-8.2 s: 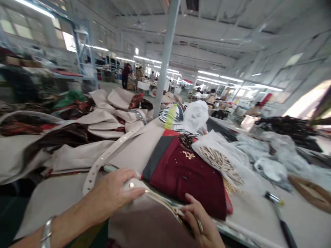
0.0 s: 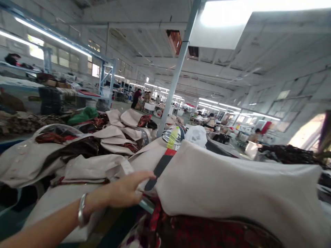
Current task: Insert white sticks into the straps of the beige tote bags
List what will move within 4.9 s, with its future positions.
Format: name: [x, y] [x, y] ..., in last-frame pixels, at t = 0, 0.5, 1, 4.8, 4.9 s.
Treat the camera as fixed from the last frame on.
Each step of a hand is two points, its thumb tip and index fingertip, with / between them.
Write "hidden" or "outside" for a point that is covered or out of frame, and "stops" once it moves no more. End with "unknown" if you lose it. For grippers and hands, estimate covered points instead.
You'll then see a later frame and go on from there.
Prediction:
beige tote bag: hidden [189, 238] outside [154, 233] [150, 237]
flat white stick: hidden hidden hidden [187, 194] [180, 201]
left hand: [145, 194]/[158, 176] [152, 202]/[138, 201] [152, 232]/[143, 221] [138, 206]/[135, 208] [139, 205]/[135, 206]

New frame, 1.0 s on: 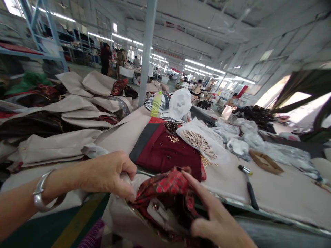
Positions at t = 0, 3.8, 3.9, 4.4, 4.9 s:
beige tote bag: [153, 214] [140, 191] [135, 195] [132, 200] [125, 201]
flat white stick: hidden [170, 156] [163, 162] [156, 162] [129, 168]
left hand: [132, 196]/[123, 187] [119, 174]/[118, 176] [120, 174]/[116, 175] [119, 176]/[114, 176] [122, 172]/[115, 177]
right hand: [179, 218]/[180, 173] [174, 151]/[171, 153] [167, 153]/[161, 157] [153, 162]/[157, 167] [138, 170]/[130, 167]

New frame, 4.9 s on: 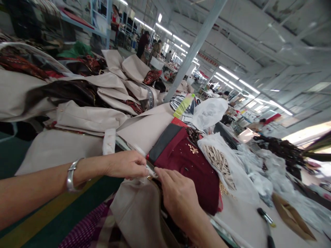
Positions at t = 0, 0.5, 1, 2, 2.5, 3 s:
beige tote bag: [145, 214] [141, 214] [143, 215] [164, 190] [171, 184] [169, 190]
flat white stick: [153, 173] [150, 175] [162, 187] [181, 189] [187, 189] [190, 187]
left hand: [146, 175]/[136, 178] [147, 174]/[136, 177] [145, 176]/[136, 175] [168, 171]/[177, 171] unknown
right hand: [162, 179]/[154, 172] [154, 182]/[149, 185] [155, 188]/[154, 187] [179, 176]/[179, 176] [200, 192]/[196, 190] [277, 245]/[267, 241]

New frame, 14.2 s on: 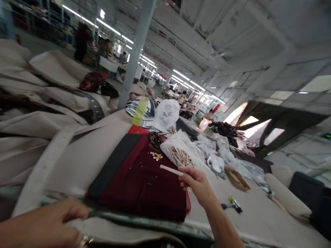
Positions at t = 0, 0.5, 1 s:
flat white stick: [173, 171] [113, 245] [113, 247]
right hand: [181, 173]/[177, 171] [128, 244]/[126, 238] outside/[124, 241]

